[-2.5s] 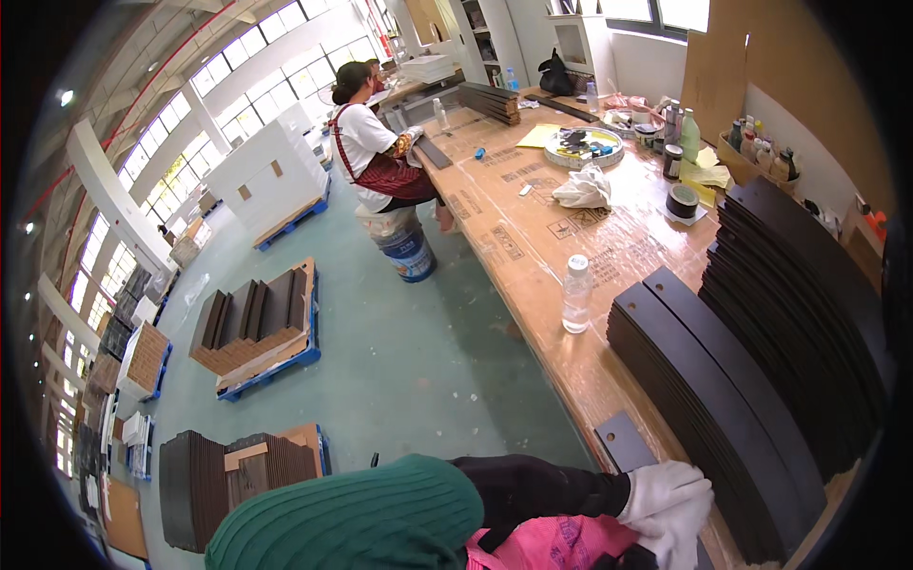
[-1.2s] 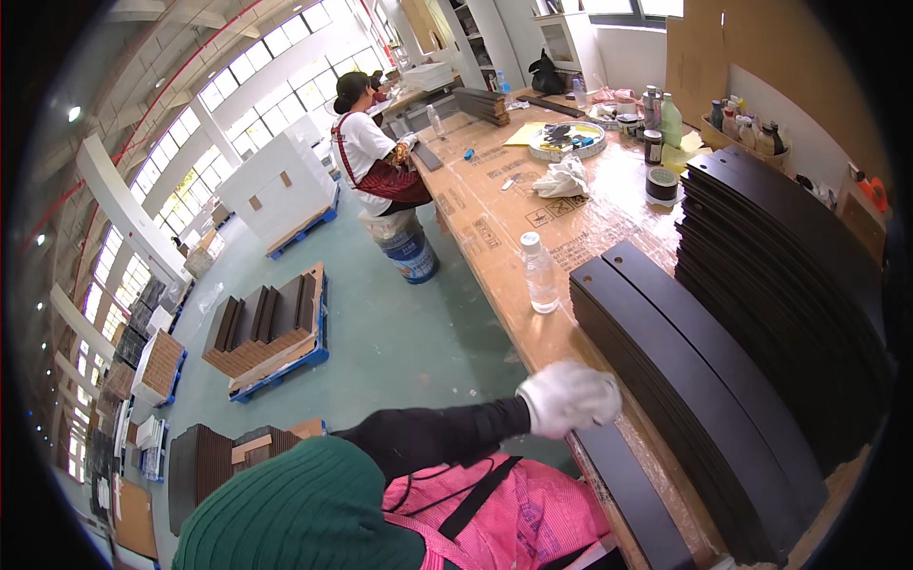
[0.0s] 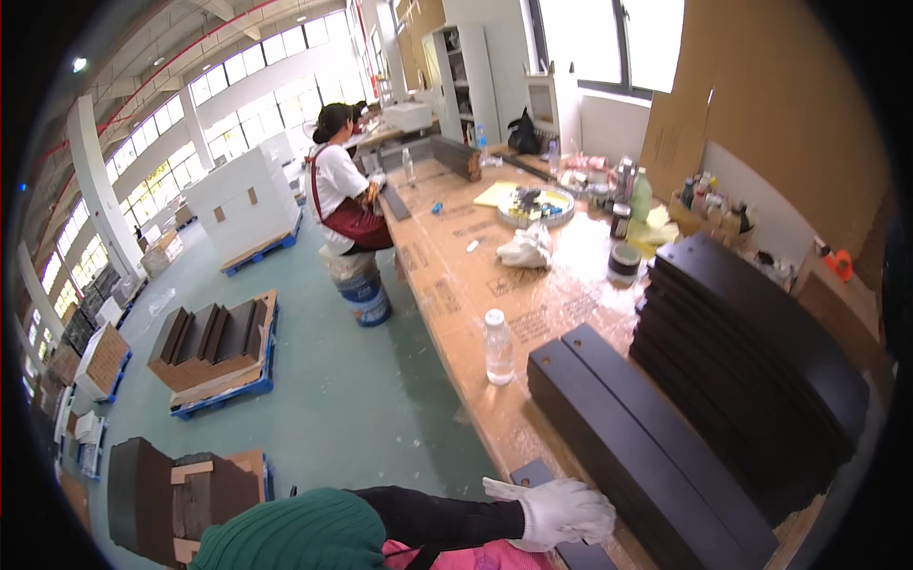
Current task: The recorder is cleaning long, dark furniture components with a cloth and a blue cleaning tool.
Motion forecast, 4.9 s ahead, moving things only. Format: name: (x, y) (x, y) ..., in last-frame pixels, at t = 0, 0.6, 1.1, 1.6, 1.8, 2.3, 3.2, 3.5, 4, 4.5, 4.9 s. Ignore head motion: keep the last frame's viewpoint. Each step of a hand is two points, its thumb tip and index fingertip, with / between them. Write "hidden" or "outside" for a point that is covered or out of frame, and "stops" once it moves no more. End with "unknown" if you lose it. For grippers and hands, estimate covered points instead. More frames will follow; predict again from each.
long dark board: (585, 556) (585, 556) (541, 515) (592, 567) (592, 567) (592, 567) (592, 567) outside outside (591, 568) (594, 566)
white cleaning cloth: (585, 516) (509, 446) (477, 496) (509, 564) (518, 547) (514, 560) outside outside (564, 515) (571, 529) (571, 531)
left hand: (576, 537)/(602, 515) (512, 453)/(524, 432) (469, 470)/(501, 467) (507, 530)/(537, 515) (497, 518)/(523, 498) outside/(521, 552) (516, 479)/(551, 447) (506, 477)/(538, 455) (501, 480)/(537, 458) stops
right hand: outside outside (617, 550)/(632, 533) (573, 568)/(534, 535) outside/(512, 560) (534, 562)/(540, 537) outside outside (548, 504)/(565, 507) (571, 530)/(586, 531) (551, 544)/(565, 529)

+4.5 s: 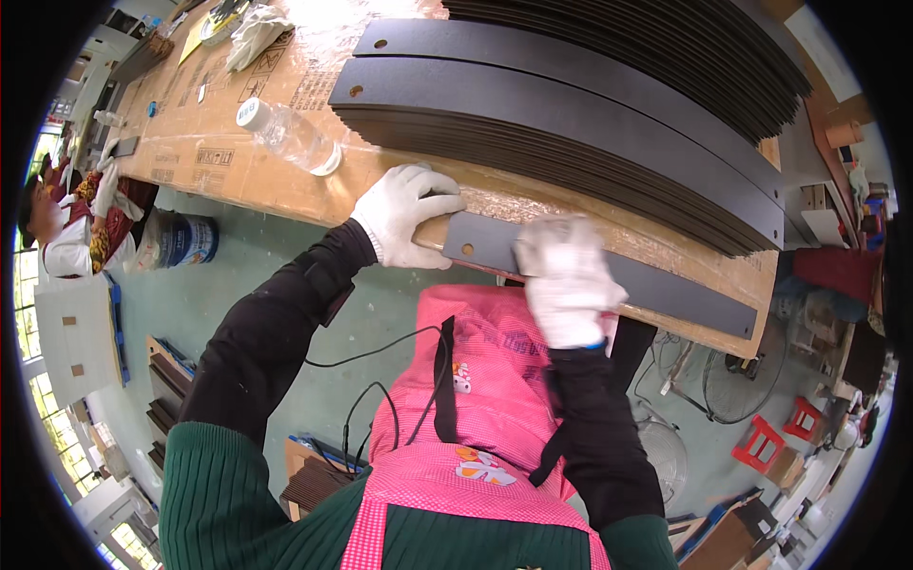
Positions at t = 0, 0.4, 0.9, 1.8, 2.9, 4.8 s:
long dark board: (623, 279) (624, 276) (617, 272) (600, 264) (602, 264) (615, 273)
white cleaning cloth: (559, 248) (562, 252) (580, 265) (574, 268) (510, 242) (642, 269)
left hand: (439, 258)/(459, 202) (438, 258)/(461, 204) (437, 256)/(459, 204) (438, 258)/(457, 204) (445, 260)/(461, 204) (419, 250)/(442, 195)
right hand: (561, 250)/(576, 240) (556, 280)/(554, 253) (566, 285)/(561, 263) (565, 294)/(558, 266) (492, 263)/(489, 241) (670, 314)/(658, 298)

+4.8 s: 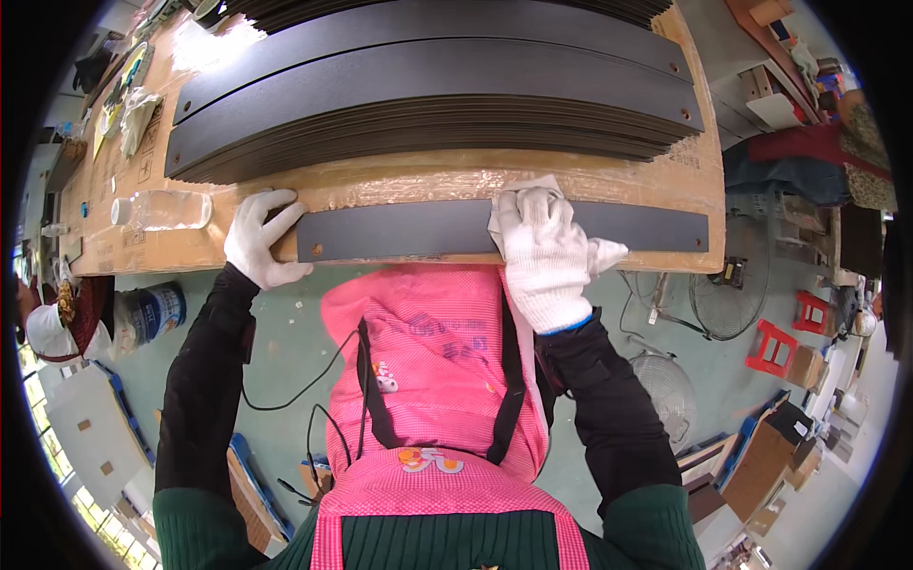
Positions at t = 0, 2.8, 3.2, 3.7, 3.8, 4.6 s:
long dark board: (482, 227) (501, 228) (494, 227) (495, 225) (496, 220) (486, 221)
white cleaning cloth: (531, 209) (708, 286) (662, 270) (604, 244) (656, 243) (575, 237)
right hand: (582, 250)/(563, 236) (686, 259)/(701, 252) (650, 268)/(666, 238) (605, 254)/(617, 225) (625, 240)/(643, 213) (579, 254)/(592, 233)

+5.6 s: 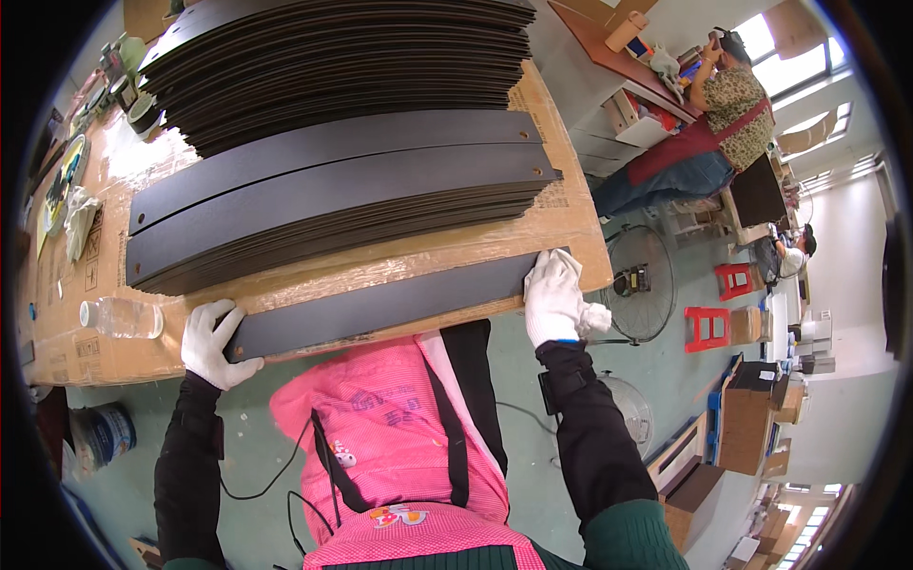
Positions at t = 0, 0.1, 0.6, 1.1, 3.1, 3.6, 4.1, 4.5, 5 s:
long dark board: (411, 298) (404, 301) (397, 301) (418, 291) (407, 297) (384, 302) (388, 299) (401, 292) (380, 295)
white cleaning cloth: (565, 278) (534, 279) (524, 278) (347, 300) (302, 319) (573, 297) (527, 293) (372, 321) (362, 299)
left hand: (249, 364)/(236, 314) (247, 365)/(234, 315) (249, 364)/(234, 314) (252, 358)/(238, 309) (252, 353)/(236, 300) (250, 360)/(236, 308) (247, 359)/(236, 306) (248, 357)/(236, 304) (253, 351)/(220, 285)
right hand: (530, 278)/(538, 260) (503, 280)/(516, 254) (506, 281)/(508, 259) (334, 325)/(331, 302) (295, 348)/(280, 317) (525, 279)/(531, 261) (514, 289)/(522, 269) (367, 340)/(370, 319) (346, 326)/(345, 284)

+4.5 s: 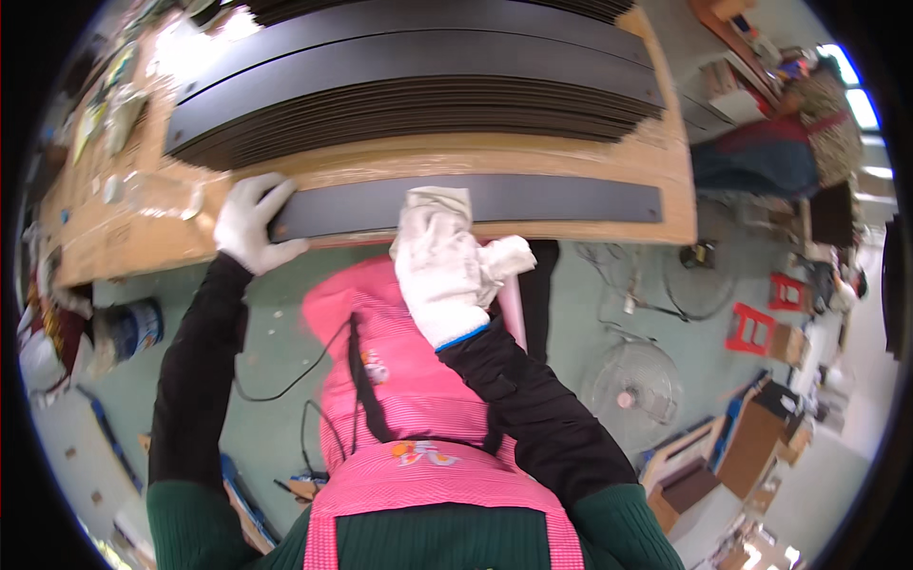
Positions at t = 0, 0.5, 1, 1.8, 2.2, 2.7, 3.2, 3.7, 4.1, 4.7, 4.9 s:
long dark board: (482, 197) (464, 191) (442, 182) (463, 188) (434, 192) (427, 192) (432, 190) (436, 194) (429, 195) (436, 190) (454, 192)
white cleaning cloth: (445, 221) (438, 196) (371, 183) (374, 201) (329, 200) (316, 188) (320, 194) (349, 204) (334, 188) (493, 186) (316, 220)
left hand: (296, 243)/(293, 183) (303, 236)/(278, 161) (307, 231)/(277, 153) (314, 225)/(278, 150) (317, 222)/(276, 147) (325, 225)/(272, 148) (319, 227)/(265, 152) (320, 226)/(262, 152) (315, 225)/(259, 150) (305, 236)/(288, 184) (294, 228)/(283, 178)
right hand: (435, 242)/(444, 218) (414, 222)/(422, 177) (343, 224)/(346, 190) (364, 187)/(351, 144) (311, 199)/(319, 180) (300, 192)/(312, 172) (305, 187)/(321, 175) (332, 184)/(343, 168) (323, 174)/(328, 163) (461, 182)/(469, 192) (281, 233)/(291, 217)

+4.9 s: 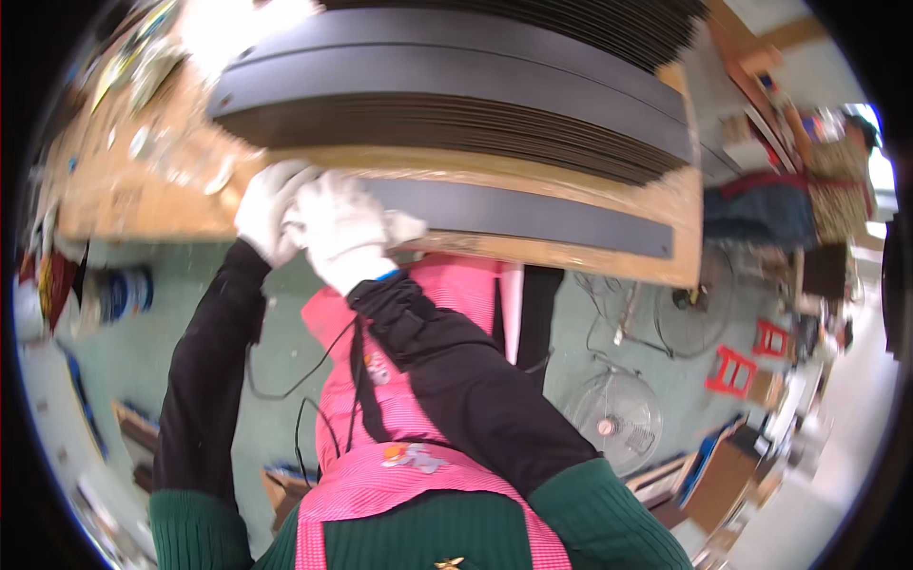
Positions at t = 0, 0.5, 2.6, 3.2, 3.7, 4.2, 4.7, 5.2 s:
long dark board: (492, 211) (517, 218) (530, 310) (541, 288) (518, 347) (532, 343) (551, 304) (534, 307)
white cleaning cloth: (349, 214) (669, 292) (641, 253) (710, 273) (537, 304) (652, 245) (468, 358) (687, 224)
left hand: (326, 218)/(324, 165) (319, 231)/(319, 167) (394, 376)/(411, 417) (349, 322)/(392, 367) (405, 318)/(453, 391) (404, 314)/(444, 393) (353, 322)/(388, 358) (336, 360)/(363, 418)
right hand: (311, 221)/(324, 207) (696, 260)/(703, 270) (628, 253)/(629, 245) (722, 255)/(716, 255) (502, 312)/(512, 283) (634, 241)/(647, 244) (416, 403)/(421, 379) (689, 214)/(693, 218)

